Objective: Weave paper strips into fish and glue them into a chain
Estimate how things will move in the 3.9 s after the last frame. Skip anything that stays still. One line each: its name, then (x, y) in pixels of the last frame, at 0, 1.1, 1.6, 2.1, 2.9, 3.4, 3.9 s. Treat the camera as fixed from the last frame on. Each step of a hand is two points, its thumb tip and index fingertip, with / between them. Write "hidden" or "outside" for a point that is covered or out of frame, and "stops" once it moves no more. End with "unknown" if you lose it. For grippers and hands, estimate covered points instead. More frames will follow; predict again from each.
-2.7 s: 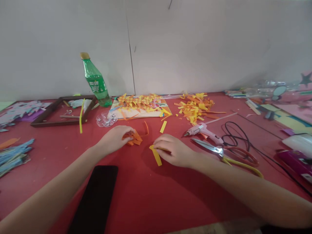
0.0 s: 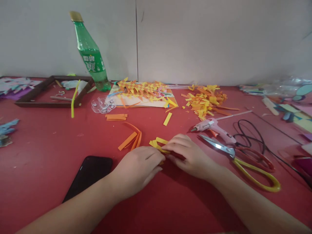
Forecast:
pink hot glue gun: (213, 127) (213, 127) (210, 125) (217, 119) (190, 128) (196, 132) (194, 145)
wide orange paper strip: (128, 141) (133, 135) (143, 144) (145, 147) (147, 148) stops
left hand: (161, 166)/(163, 165) (138, 136)/(136, 137) (146, 139)/(145, 129) (147, 138)/(144, 132) (148, 139)/(143, 135) stops
right hand: (168, 154)/(162, 151) (173, 146)/(173, 150) (216, 132)/(220, 134) (219, 130)/(222, 129) (185, 152)/(179, 144) (187, 145)/(179, 141) (185, 151)/(189, 155)

